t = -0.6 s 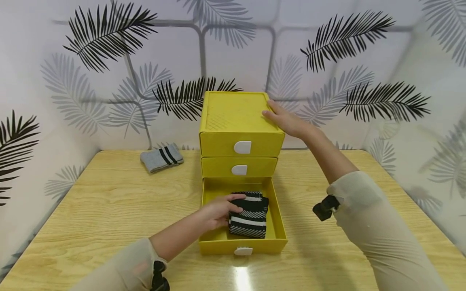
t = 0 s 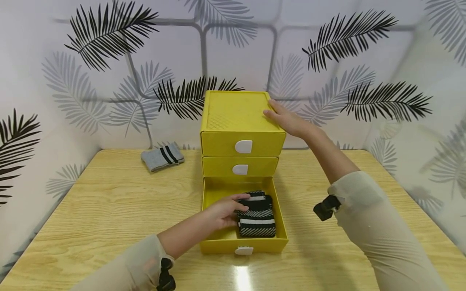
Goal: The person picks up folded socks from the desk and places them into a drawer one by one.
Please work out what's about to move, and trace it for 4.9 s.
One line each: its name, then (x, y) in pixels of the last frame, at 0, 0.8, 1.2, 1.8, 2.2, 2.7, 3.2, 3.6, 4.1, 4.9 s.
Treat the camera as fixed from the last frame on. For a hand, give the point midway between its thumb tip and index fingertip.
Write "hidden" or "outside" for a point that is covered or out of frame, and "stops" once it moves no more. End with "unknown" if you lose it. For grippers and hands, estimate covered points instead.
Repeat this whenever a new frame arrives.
grey folded socks with black stripes: (162, 158) (162, 158) (162, 158) (162, 158) (164, 163) (168, 174) (169, 178) (170, 180) (173, 182) (175, 181)
left hand: (249, 198) (199, 176) (174, 164) (178, 162) (178, 170) (184, 177) (178, 174) (177, 175) (179, 175) (181, 171)

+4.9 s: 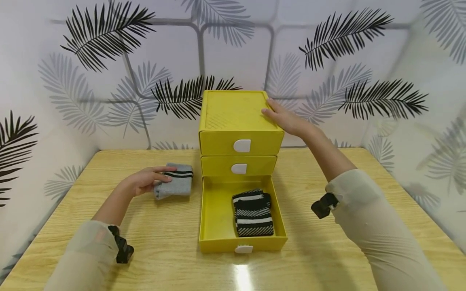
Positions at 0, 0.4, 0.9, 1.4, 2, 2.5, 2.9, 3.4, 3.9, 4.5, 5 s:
grey folded socks with black stripes: (174, 181) (174, 179) (178, 189) (192, 199) (226, 208) (226, 210) (219, 189) stops
yellow drawer with white handle: (242, 217) (242, 217) (242, 217) (242, 217) (242, 217) (242, 217) (242, 217) (242, 217) (242, 216) (240, 204) (240, 198)
left hand: (180, 171) (180, 169) (182, 178) (196, 186) (224, 195) (222, 195) (230, 209) (254, 245) (248, 237) (246, 215) (245, 205)

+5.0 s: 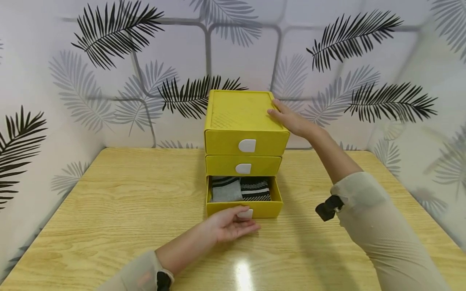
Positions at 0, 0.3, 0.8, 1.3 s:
yellow drawer with white handle: (244, 199) (243, 196) (242, 190) (241, 185)
left hand: (249, 206) (248, 201) (247, 192) (246, 184)

